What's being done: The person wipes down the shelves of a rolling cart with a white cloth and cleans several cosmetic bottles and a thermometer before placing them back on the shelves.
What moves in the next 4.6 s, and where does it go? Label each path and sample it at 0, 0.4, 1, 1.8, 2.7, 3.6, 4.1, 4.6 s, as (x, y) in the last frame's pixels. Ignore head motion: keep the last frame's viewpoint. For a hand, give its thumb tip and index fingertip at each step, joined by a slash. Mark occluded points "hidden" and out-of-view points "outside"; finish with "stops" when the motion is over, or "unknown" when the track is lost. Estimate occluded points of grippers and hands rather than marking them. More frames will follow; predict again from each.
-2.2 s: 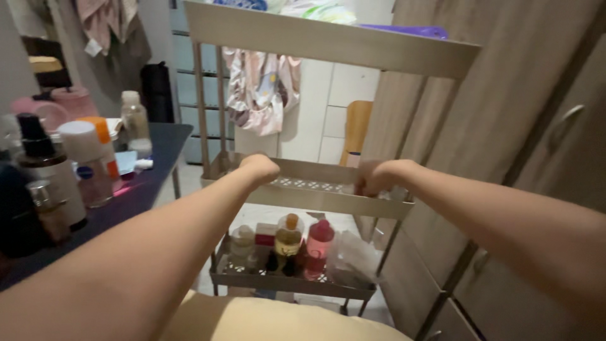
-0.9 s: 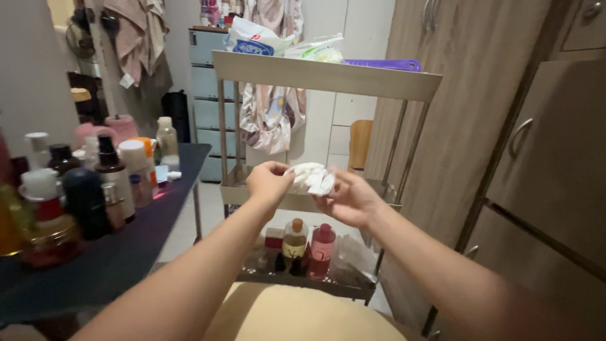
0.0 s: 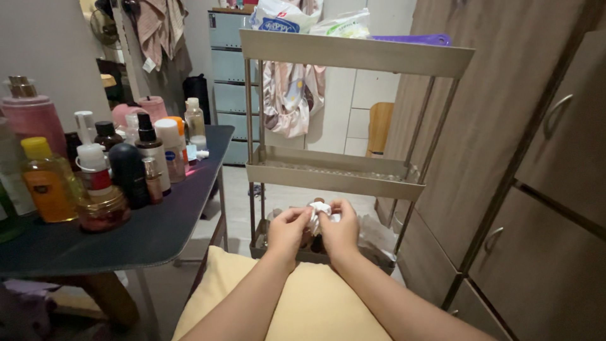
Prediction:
white cloth: (319, 210) (304, 213) (313, 213) (312, 223) (311, 221) (281, 207) (213, 167) (185, 162)
clear floral spray bottle: (11, 175) (11, 175) (11, 175) (11, 175) (11, 175) (11, 175) (11, 175) outside
left hand: (308, 210)/(311, 212) (305, 214)/(298, 212) (307, 208)/(313, 210) (312, 226)/(307, 215) (318, 221)/(308, 209) (264, 210)/(255, 206) (99, 128)/(108, 111) outside
right hand: (321, 211)/(328, 208) (313, 217)/(312, 210) (319, 218)/(319, 215) (318, 223)/(322, 217) (320, 218)/(318, 216) (283, 213)/(284, 202) (216, 169)/(223, 168) (182, 163)/(192, 158)

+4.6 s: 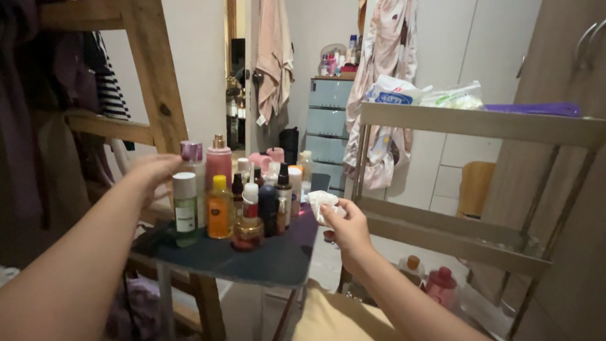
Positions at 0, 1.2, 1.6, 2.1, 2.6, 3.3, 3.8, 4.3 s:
white cloth: (323, 205) (349, 210) (398, 232) (498, 272) (472, 272) (479, 283) (480, 276) (462, 269)
clear floral spray bottle: (194, 185) (157, 117) (253, 83) (440, 251) (438, 289) (439, 293) (440, 294) (434, 293)
shiny purple bottle cap: (191, 152) (138, 62) (281, 137) (463, 233) (457, 281) (460, 288) (464, 284) (444, 263)
left hand: (184, 162)/(180, 157) (157, 98)/(145, 90) (260, 45)/(236, 27) (455, 264)/(440, 234) (448, 308)/(440, 273) (448, 313)/(444, 275) (457, 315)/(448, 276) (452, 300)/(434, 269)
right hand: (323, 205)/(326, 202) (348, 213)/(352, 209) (396, 236)/(401, 227) (490, 276)/(504, 269) (474, 281)/(466, 266) (475, 279)/(466, 269) (483, 276)/(472, 268) (457, 274)/(458, 255)

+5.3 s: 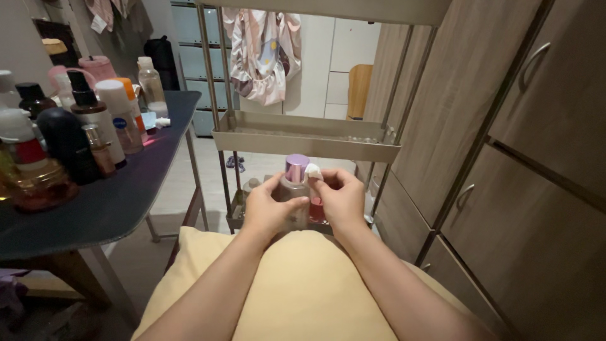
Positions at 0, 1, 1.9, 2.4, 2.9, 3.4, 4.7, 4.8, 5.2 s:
white cloth: (313, 171) (318, 173) (331, 124) (313, 157) (304, 162) (308, 158) (291, 149) (288, 151) (286, 160)
clear floral spray bottle: (294, 201) (294, 203) (318, 169) (294, 180) (286, 189) (287, 188) hidden hidden hidden
shiny purple bottle cap: (296, 168) (299, 170) (312, 130) (296, 154) (288, 160) (291, 160) (306, 155) stops
left hand: (306, 203)/(287, 172) (313, 204)/(285, 178) (329, 168)/(310, 135) (304, 188)/(288, 159) (299, 193)/(280, 167) (301, 195)/(282, 169) (290, 184)/(284, 174) (290, 183)/(285, 176) (293, 187)/(293, 175)
right hand: (314, 178)/(315, 178) (318, 182)/(317, 179) (333, 135)/(333, 129) (315, 165)/(314, 163) (304, 168)/(305, 166) (304, 166)/(301, 157) (294, 191)/(277, 174) (296, 197)/(278, 178) (296, 203)/(280, 185)

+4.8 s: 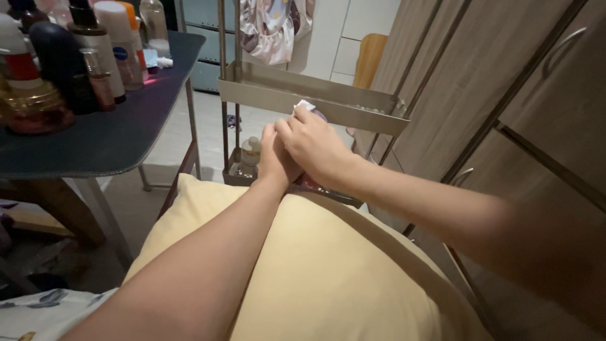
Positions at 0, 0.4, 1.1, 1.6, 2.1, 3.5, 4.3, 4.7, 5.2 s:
white cloth: (304, 106) (301, 115) (354, 133) (304, 103) (307, 103) (345, 81) hidden hidden hidden
clear floral spray bottle: hidden hidden (294, 142) (297, 143) (297, 144) (301, 150) (298, 152) (304, 163) (297, 153)
shiny purple bottle cap: (319, 116) (318, 117) (301, 119) (303, 124) (306, 124) (306, 111) (304, 119) (308, 123) (319, 140)
left hand: (298, 142)/(294, 135) (301, 147)/(302, 134) (307, 154)/(288, 124) (300, 155)/(296, 123) (297, 155)/(296, 121) (316, 148)/(296, 117) (315, 146)/(306, 122) (321, 155)/(319, 127) (315, 169)/(309, 136)
right hand: (305, 155)/(290, 133) (305, 160)/(292, 139) (361, 147)/(345, 138) (311, 119)/(314, 109) (313, 102)/(312, 103) (339, 80)/(335, 78) (282, 125)/(297, 118) (295, 141)/(301, 120) (298, 148)/(315, 146)

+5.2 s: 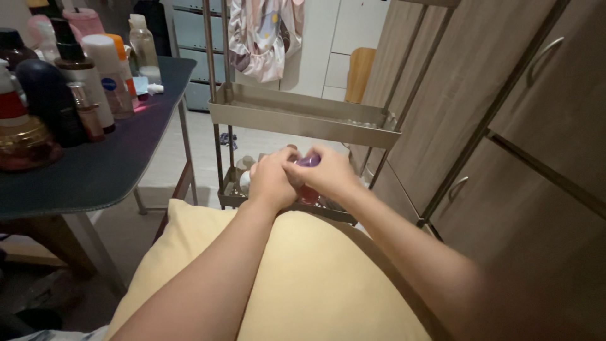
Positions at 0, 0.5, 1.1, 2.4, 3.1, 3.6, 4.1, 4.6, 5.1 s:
white cloth: hidden hidden hidden (296, 176) (333, 167) (299, 177) (306, 178) (285, 148) (297, 174)
clear floral spray bottle: (288, 175) (281, 166) (295, 178) (273, 169) (283, 175) (283, 169) (286, 177) (281, 174) (274, 170)
shiny purple bottle cap: (309, 162) (352, 142) (305, 149) hidden hidden hidden hidden hidden hidden
left hand: (307, 190)/(298, 157) (293, 184)/(282, 156) (307, 193)/(310, 159) (265, 142)/(260, 138) (274, 143)/(266, 141) (276, 145)/(274, 144) (282, 149)/(283, 146) (262, 140)/(274, 143) (247, 139)/(264, 142)
right hand: (288, 172)/(305, 168) (347, 117)/(340, 136) (312, 134)/(294, 155) (296, 166)/(287, 153) (344, 170)/(325, 154) (288, 189)/(299, 161) (298, 178)/(295, 168) (291, 149)/(286, 139) (304, 172)/(298, 162)

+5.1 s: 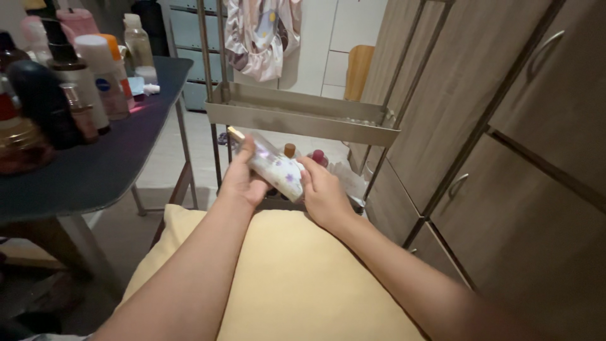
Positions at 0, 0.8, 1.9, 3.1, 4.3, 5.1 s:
white cloth: (295, 171) (296, 175) (290, 132) (287, 151) (315, 194) (280, 143)
clear floral spray bottle: (273, 168) (278, 168) (295, 179) (292, 174) (282, 149) (280, 168)
left hand: (245, 137)/(262, 140) (260, 138)/(271, 138) (305, 173)/(299, 159) (304, 192)/(298, 166) (270, 141)/(275, 138) (275, 147)/(284, 154)
right hand: (302, 170)/(296, 159) (285, 191)/(289, 156) (304, 138)/(275, 122) (294, 155)/(286, 142) (320, 158)/(300, 165) (294, 160)/(285, 131)

